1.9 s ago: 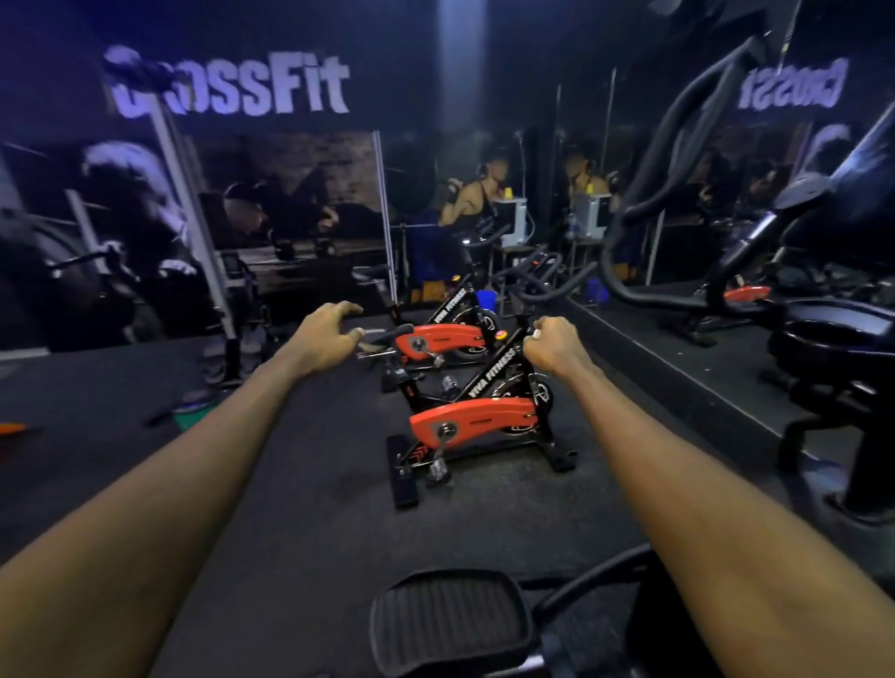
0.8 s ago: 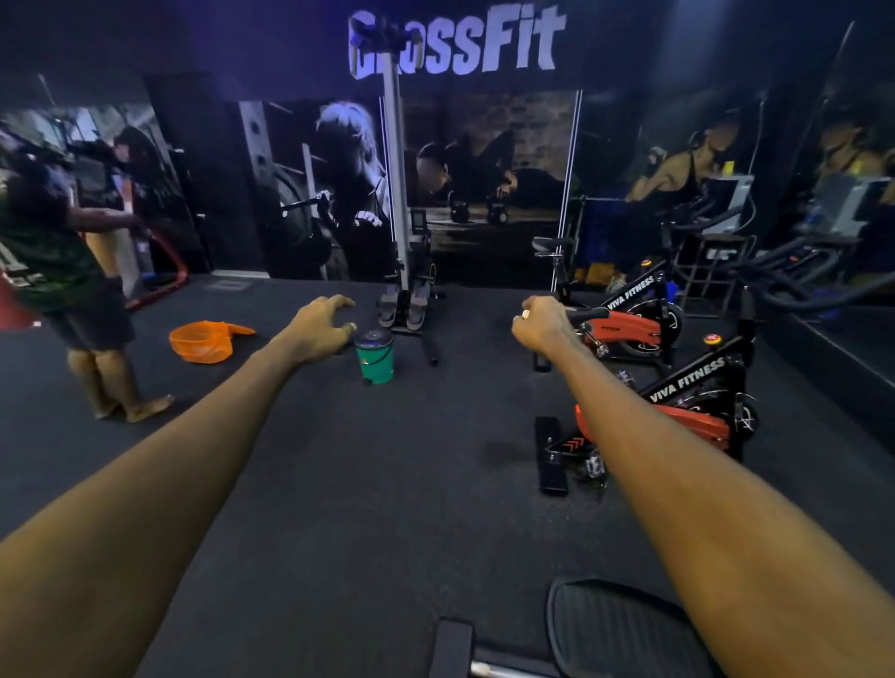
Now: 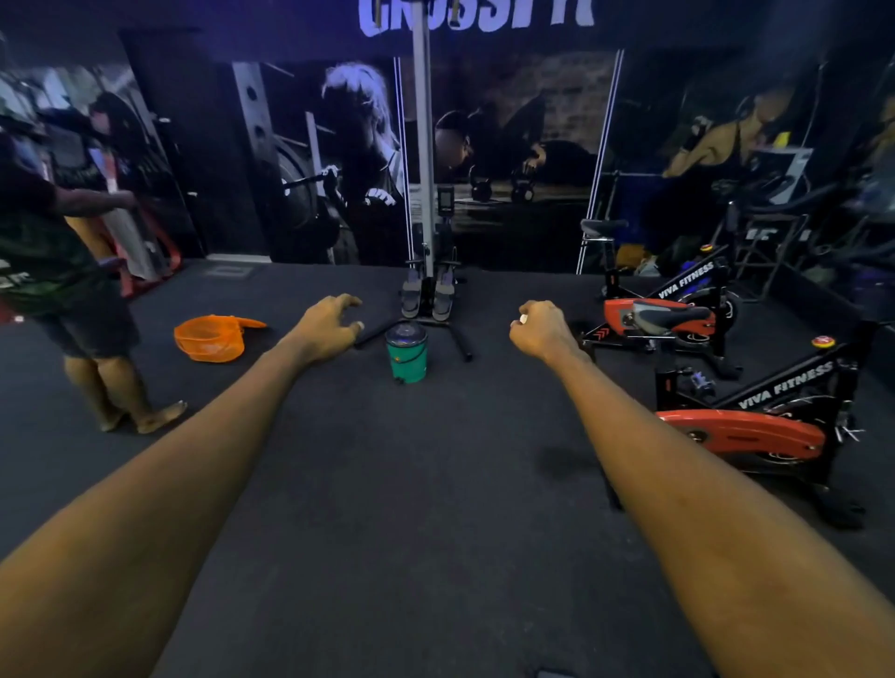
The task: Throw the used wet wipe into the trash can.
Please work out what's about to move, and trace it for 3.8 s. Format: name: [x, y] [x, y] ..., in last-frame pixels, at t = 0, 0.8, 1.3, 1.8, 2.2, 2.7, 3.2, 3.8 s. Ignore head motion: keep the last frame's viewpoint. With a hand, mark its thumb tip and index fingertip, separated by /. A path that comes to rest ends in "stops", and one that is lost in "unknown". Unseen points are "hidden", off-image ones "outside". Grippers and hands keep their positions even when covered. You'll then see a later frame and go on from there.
crumpled used white wet wipe: [523, 319] [436, 234] [414, 207] [415, 223] [418, 256] [418, 290] [418, 332] [416, 343]
left hand: [359, 323]/[356, 302] [314, 233]/[312, 223] [323, 211]/[322, 206] [349, 220]/[348, 217] [369, 251]/[368, 251] [379, 290]/[379, 291] unknown
right hand: [516, 323]/[522, 307] [430, 234]/[437, 228] [402, 204]/[417, 206] [407, 220]/[416, 224] [411, 254]/[418, 260] [413, 289]/[414, 294] [413, 331]/[414, 334] [413, 342]/[415, 346]

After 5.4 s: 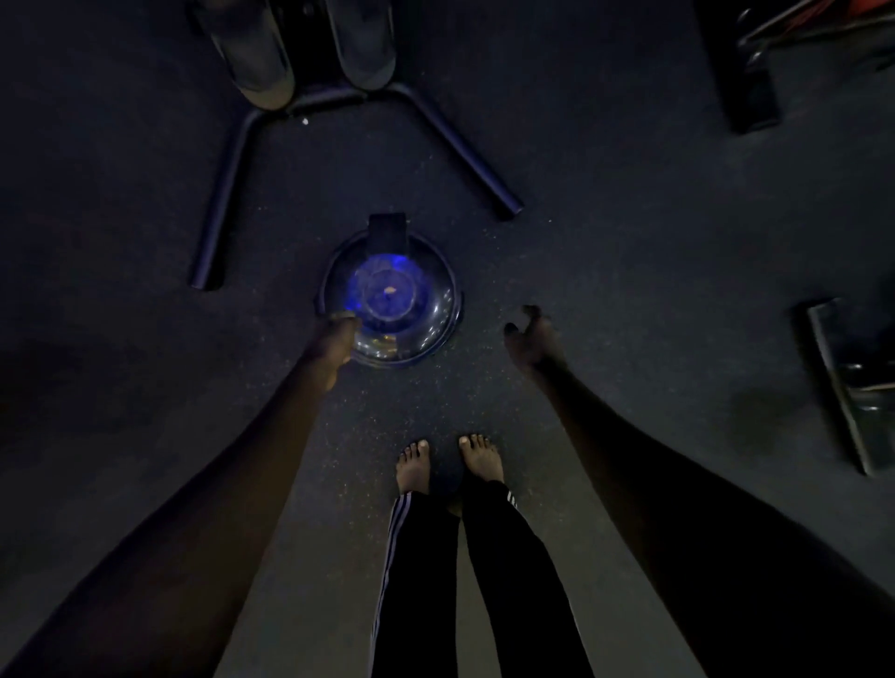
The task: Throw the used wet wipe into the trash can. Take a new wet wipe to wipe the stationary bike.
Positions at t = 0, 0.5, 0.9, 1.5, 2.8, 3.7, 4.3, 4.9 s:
left hand: [358, 321]/[367, 317] [501, 133]/[511, 95] unknown
right hand: [513, 319]/[534, 303] [857, 179]/[886, 167] unknown

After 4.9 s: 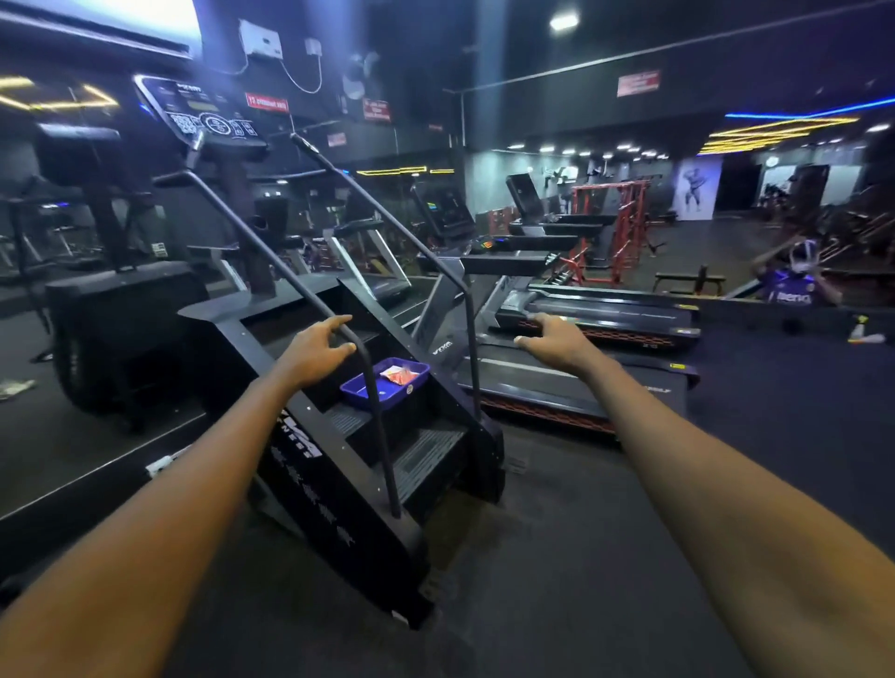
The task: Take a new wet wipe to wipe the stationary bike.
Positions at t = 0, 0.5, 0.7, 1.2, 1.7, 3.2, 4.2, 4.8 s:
left hand: [353, 347]/[350, 319] [390, 275]/[385, 258] [386, 260]/[379, 246] [393, 266]/[384, 258] [368, 275]/[359, 268] [375, 366]/[368, 366] [377, 375]/[371, 376] [375, 376]/[368, 377]
right hand: [517, 341]/[527, 324] [488, 275]/[492, 266] [476, 258]/[478, 252] [453, 256]/[452, 249] [423, 268]/[421, 263] [411, 367]/[411, 372] stops

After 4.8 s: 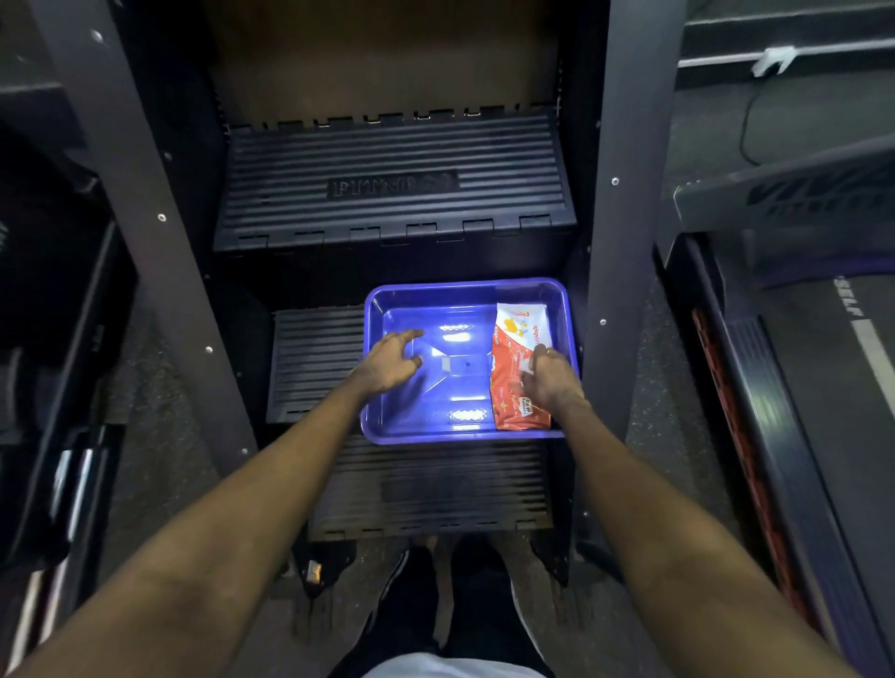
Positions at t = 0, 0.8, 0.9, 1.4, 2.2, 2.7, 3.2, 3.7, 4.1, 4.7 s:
fresh white wet wipe: hidden hidden hidden hidden [477, 605] outside hidden hidden hidden hidden
left hand: [417, 361]/[420, 335] [384, 377]/[382, 346] [376, 387]/[373, 350] [319, 444]/[312, 387] outside outside unknown
right hand: [527, 374]/[537, 361] [546, 365]/[542, 353] [548, 373]/[536, 362] [550, 388]/[542, 389] [499, 589]/[510, 624] outside unknown

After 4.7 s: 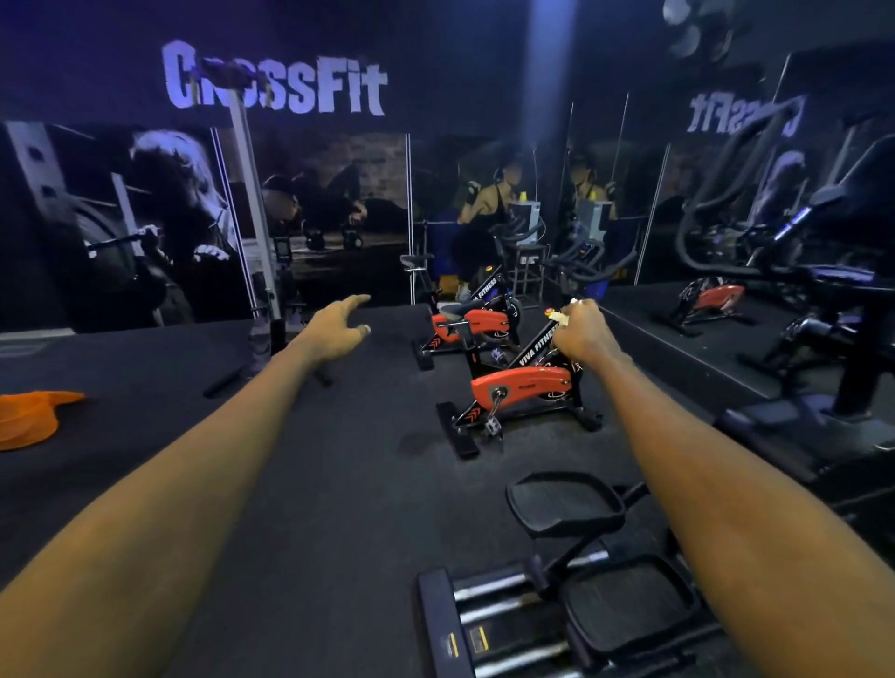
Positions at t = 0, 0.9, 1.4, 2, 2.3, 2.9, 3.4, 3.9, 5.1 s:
fresh white wet wipe: [558, 317] [509, 251] [519, 240] [549, 228] [575, 227] [586, 250] [580, 272] [576, 270] [586, 271]
left hand: [369, 326]/[368, 295] [400, 246]/[405, 234] [439, 236]/[445, 226] [495, 230]/[501, 223] [523, 230]/[529, 223] [554, 251]/[560, 247] [563, 266]/[568, 266] [564, 262]/[568, 265] [572, 268]/[576, 273]
right hand: [565, 330]/[559, 329] [510, 256]/[515, 254] [518, 243]/[525, 242] [546, 224]/[553, 234] [574, 228]/[577, 235] [586, 250]/[589, 254] [577, 276]/[578, 273] [570, 275]/[576, 269] [580, 275]/[588, 269]

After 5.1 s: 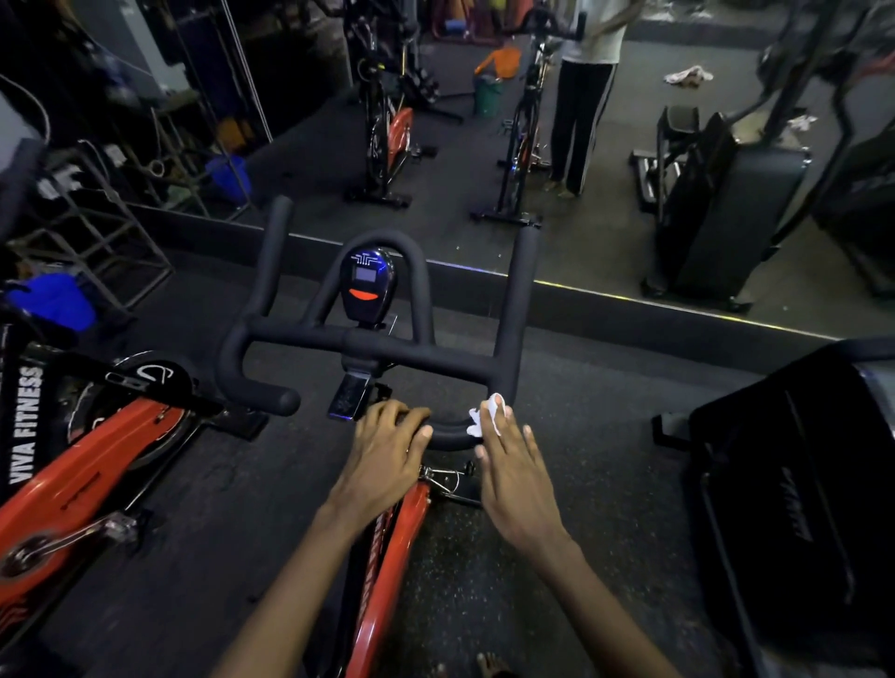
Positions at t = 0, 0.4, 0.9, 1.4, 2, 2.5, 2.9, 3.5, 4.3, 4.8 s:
fresh white wet wipe: [487, 415] [500, 402] [511, 365] [513, 335] [511, 333] [516, 322] [521, 292] [524, 260] [532, 247] [524, 224]
left hand: [424, 427]/[426, 413] [447, 419]/[447, 404] [485, 411]/[458, 363] [504, 399]/[469, 347] [511, 391]/[469, 342] [510, 382]/[484, 344] [518, 372]/[489, 340] [517, 372]/[489, 344] [521, 354]/[507, 314] [510, 361]/[495, 322]
right hand: [483, 447]/[486, 402] [515, 424]/[495, 390] [518, 367]/[510, 353] [524, 340]/[511, 324] [522, 348]/[508, 326] [528, 332]/[512, 314] [533, 309]/[518, 291] [536, 272]/[525, 258] [539, 260]/[530, 243] [532, 236]/[523, 222]

